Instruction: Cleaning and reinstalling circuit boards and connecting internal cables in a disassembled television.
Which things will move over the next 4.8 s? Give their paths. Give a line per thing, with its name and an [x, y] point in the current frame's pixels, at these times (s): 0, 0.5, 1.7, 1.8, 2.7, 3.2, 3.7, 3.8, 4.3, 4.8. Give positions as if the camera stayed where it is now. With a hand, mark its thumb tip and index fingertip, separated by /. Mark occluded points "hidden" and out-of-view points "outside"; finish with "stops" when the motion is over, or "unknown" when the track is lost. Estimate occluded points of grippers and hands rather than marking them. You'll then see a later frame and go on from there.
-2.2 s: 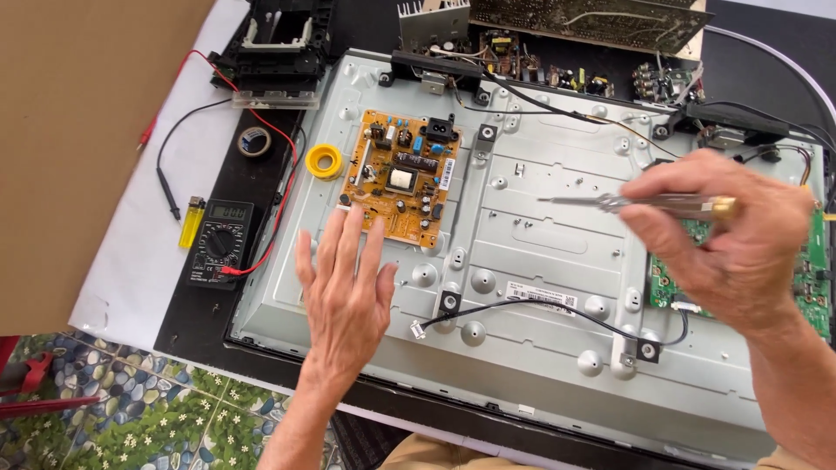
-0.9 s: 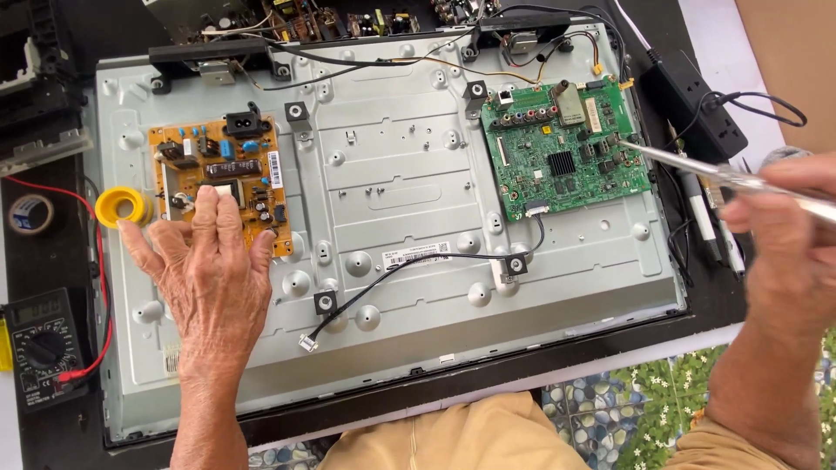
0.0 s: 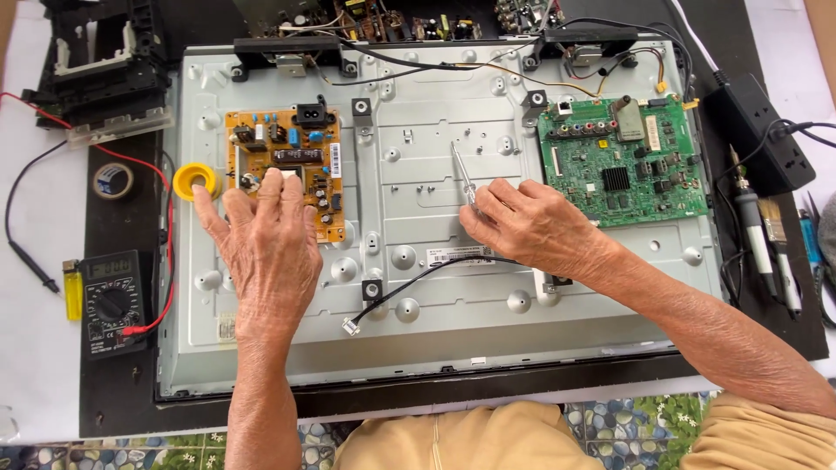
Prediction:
left hand: [305, 208]/[291, 181] [284, 226]/[289, 181] [285, 239]/[279, 188] [279, 242]/[278, 193] [378, 164]/[357, 121] [170, 102]/[148, 58] [39, 198]/[42, 195] [40, 183]/[45, 186] [104, 148]/[89, 167] [151, 21]/outside
right hand: [489, 204]/[473, 206] [485, 204]/[467, 208] [682, 273]/[681, 265] [678, 267]/[677, 261] [669, 262]/[664, 255] [670, 255]/[668, 251] [655, 245]/[649, 235] [657, 248]/[651, 237] [662, 250]/[659, 241] [673, 120]/[671, 111]

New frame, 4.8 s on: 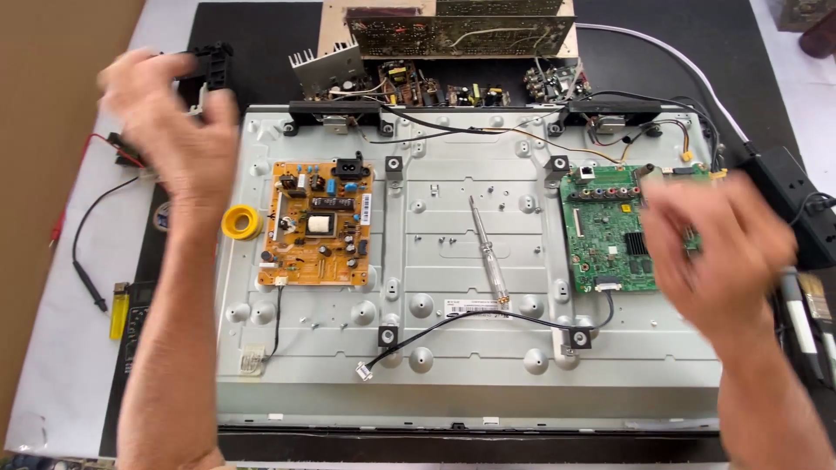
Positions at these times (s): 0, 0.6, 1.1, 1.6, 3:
yellow lighter: [119, 312] [119, 312] [119, 312] [119, 312] [187, 310]
black and yellow speaker cable: [486, 131] [467, 117] [472, 99] [488, 120] [487, 116]
left hand: [210, 102]/[191, 64] [439, 119]/[438, 119] [379, 124]/[377, 101] [60, 301]/[61, 289] [178, 319]/[197, 295]
right hand: [659, 195]/[651, 187] [486, 108]/[495, 112] [498, 81]/[493, 88] [502, 115]/[503, 116] outside

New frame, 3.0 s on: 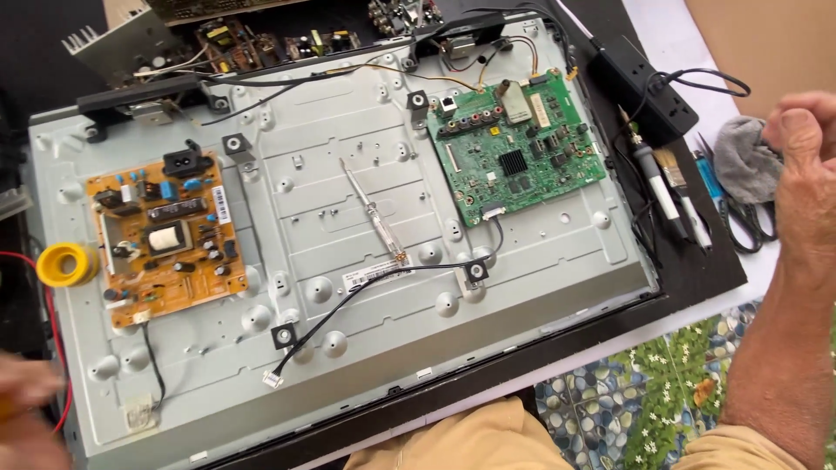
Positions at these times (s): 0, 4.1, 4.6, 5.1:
yellow lighter: [7, 407] outside outside outside
left hand: outside/[21, 379] outside outside outside

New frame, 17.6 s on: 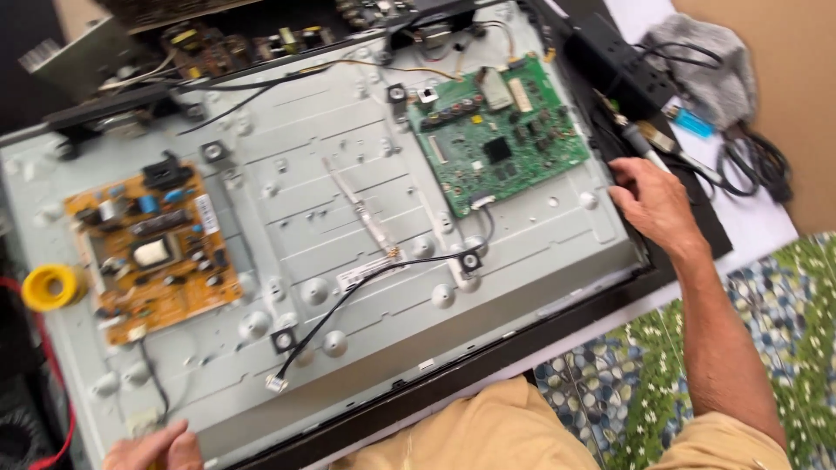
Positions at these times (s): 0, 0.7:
left hand: [181, 435]/[179, 428] outside
right hand: [617, 192]/[615, 167] [580, 196]/[580, 181]

